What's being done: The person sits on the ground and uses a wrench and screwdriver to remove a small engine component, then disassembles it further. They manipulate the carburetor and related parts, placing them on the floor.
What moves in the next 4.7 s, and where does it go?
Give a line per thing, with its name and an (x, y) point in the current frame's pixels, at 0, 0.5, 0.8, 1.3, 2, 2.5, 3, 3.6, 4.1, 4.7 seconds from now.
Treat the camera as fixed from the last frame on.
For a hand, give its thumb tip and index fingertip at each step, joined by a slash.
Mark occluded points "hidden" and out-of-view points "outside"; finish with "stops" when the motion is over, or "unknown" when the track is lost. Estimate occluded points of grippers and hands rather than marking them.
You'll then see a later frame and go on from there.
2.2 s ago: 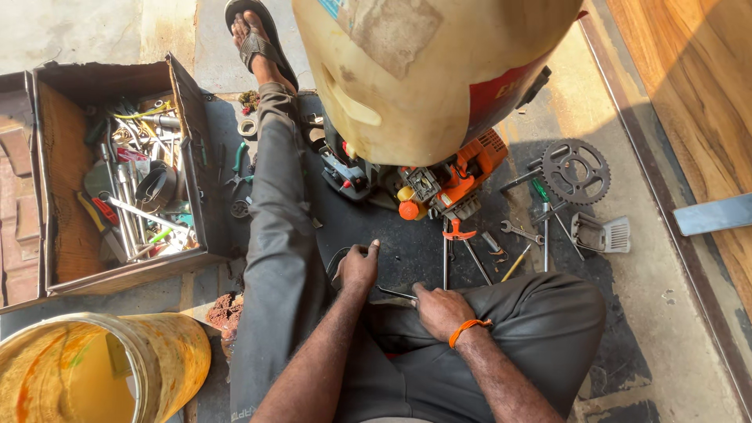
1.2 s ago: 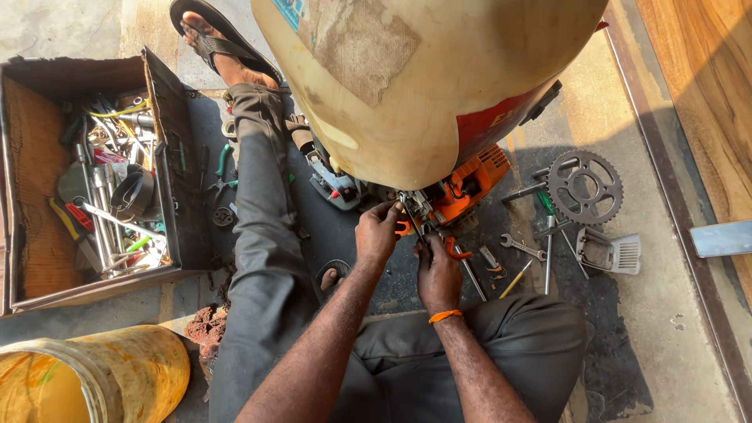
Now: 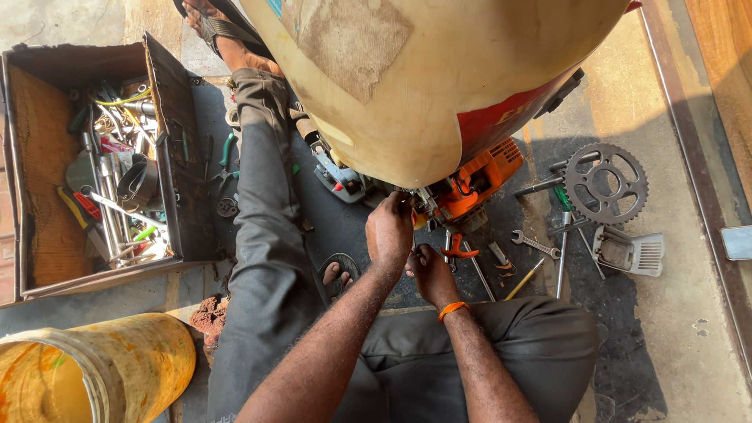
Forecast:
small silver combination wrench: (415, 244) (422, 235) (436, 239) (423, 239) (414, 231) (436, 217) (423, 239) (416, 240) (418, 232) (413, 236)
left hand: (411, 200)/(405, 200) (413, 198)/(406, 198) (412, 192)/(415, 198) (405, 196)/(409, 198) (410, 193)/(405, 194) (409, 180)/(415, 192) (402, 193)/(411, 198) (394, 200)/(396, 197) (409, 204)/(403, 190) (411, 199)/(405, 191)
right hand: (412, 251)/(412, 262) (418, 256)/(426, 250) (441, 238)/(437, 238) (426, 265)/(430, 243) (407, 242)/(407, 245) (479, 230)/(451, 209) (425, 259)/(411, 256) (418, 255)/(416, 257) (422, 243)/(417, 242) (414, 242)/(409, 241)

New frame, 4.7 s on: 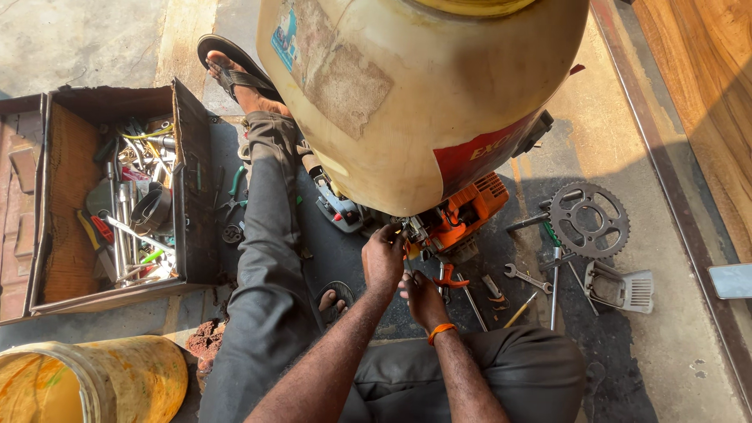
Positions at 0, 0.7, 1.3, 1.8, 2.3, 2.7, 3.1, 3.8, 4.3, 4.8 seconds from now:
small silver combination wrench: (408, 269) (421, 247) (419, 299) (403, 306) (401, 309) (405, 294) (411, 258) (426, 263) (426, 263) (462, 281)
left hand: (405, 232)/(399, 224) (403, 220)/(406, 229) (406, 224)/(405, 230) (401, 224)/(402, 225) (398, 222)/(396, 220) (396, 221)/(390, 221) (390, 234)/(387, 232) (403, 225)/(402, 227) (391, 234)/(394, 232) (404, 239)/(400, 243)
right hand: (408, 275)/(404, 274) (510, 275)/(445, 246) (423, 315)/(420, 317) (405, 312)/(409, 317) (402, 313)/(404, 319) (410, 300)/(409, 302) (418, 274)/(418, 268) (447, 257)/(427, 246) (448, 263)/(422, 274) (468, 270)/(453, 277)

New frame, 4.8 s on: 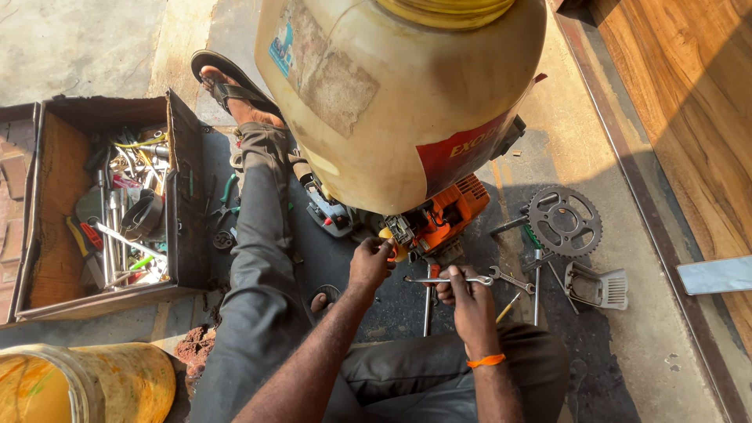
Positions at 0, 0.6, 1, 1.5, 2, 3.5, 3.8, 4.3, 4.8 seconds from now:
small silver combination wrench: (447, 281) (411, 290) (409, 294) (410, 294) (409, 294) (409, 295) (419, 293) (429, 292) (395, 302)
left hand: (391, 243)/(388, 247) (389, 225)/(390, 230) (384, 219)/(392, 230) (388, 222)/(389, 231) (390, 234)/(392, 232) (393, 236)/(386, 230) (389, 228)/(386, 229) stops
right hand: (452, 270)/(438, 278) (401, 291)/(407, 294) (400, 296)/(406, 303) (400, 295)/(406, 301) (400, 295)/(405, 299) (400, 297)/(405, 301) (408, 298)/(419, 308) (421, 303)/(428, 309) (394, 312)/(406, 307)

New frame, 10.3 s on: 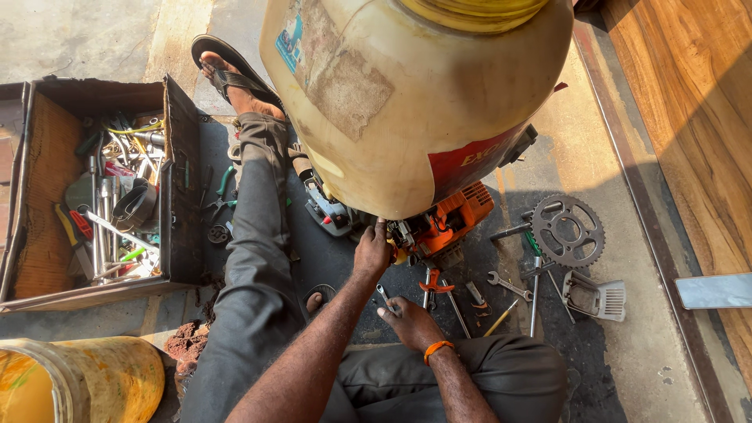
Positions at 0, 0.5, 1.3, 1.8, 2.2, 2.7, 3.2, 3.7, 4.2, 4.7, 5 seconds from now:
small metal carburetor: (402, 231) (402, 231) (402, 231) (402, 231) (402, 231) (402, 231) (402, 231) (402, 231) (405, 231) (402, 233) (365, 281)
black plastic air filter base: hidden hidden hidden hidden hidden hidden (347, 282) (368, 289) (371, 305) stops
left hand: (384, 220)/(386, 238) (388, 222)/(395, 240) (371, 262)/(365, 269) (363, 278)/(355, 277) (384, 239)/(367, 239) (402, 216)/(392, 226) (355, 259)/(352, 278) (388, 297)/(348, 269) (419, 243)/(393, 225) (409, 240)/(390, 228) (365, 282)/(369, 267)

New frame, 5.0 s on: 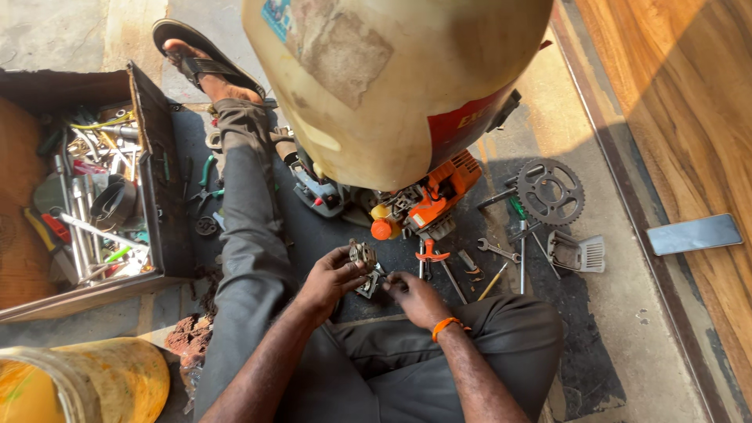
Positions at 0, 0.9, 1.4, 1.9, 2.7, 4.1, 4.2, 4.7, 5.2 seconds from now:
small metal carburetor: (363, 256) (353, 310) (329, 299) (336, 301) (332, 301) (342, 281) (339, 278) (314, 257) (294, 259)
long yellow-shafted screwdriver: (492, 282) (492, 282) (492, 282) (492, 282) (486, 291) (489, 269) (503, 287) (416, 328) (376, 353)
left hand: (362, 258)/(363, 244) (350, 285)/(372, 299) (328, 283)/(327, 280) (335, 286)/(336, 287) (335, 290)/(341, 291) (337, 260)/(344, 262) (335, 257)/(341, 254) (312, 230)/(321, 241) (279, 221)/(293, 245)
right hand: (386, 284)/(386, 279) (385, 309)/(387, 287) (417, 349)/(434, 332) (381, 344)/(392, 329) (458, 303)/(471, 302) (497, 248)/(485, 250) (494, 252)/(483, 253) (440, 378)/(431, 359) (418, 403)/(418, 376)

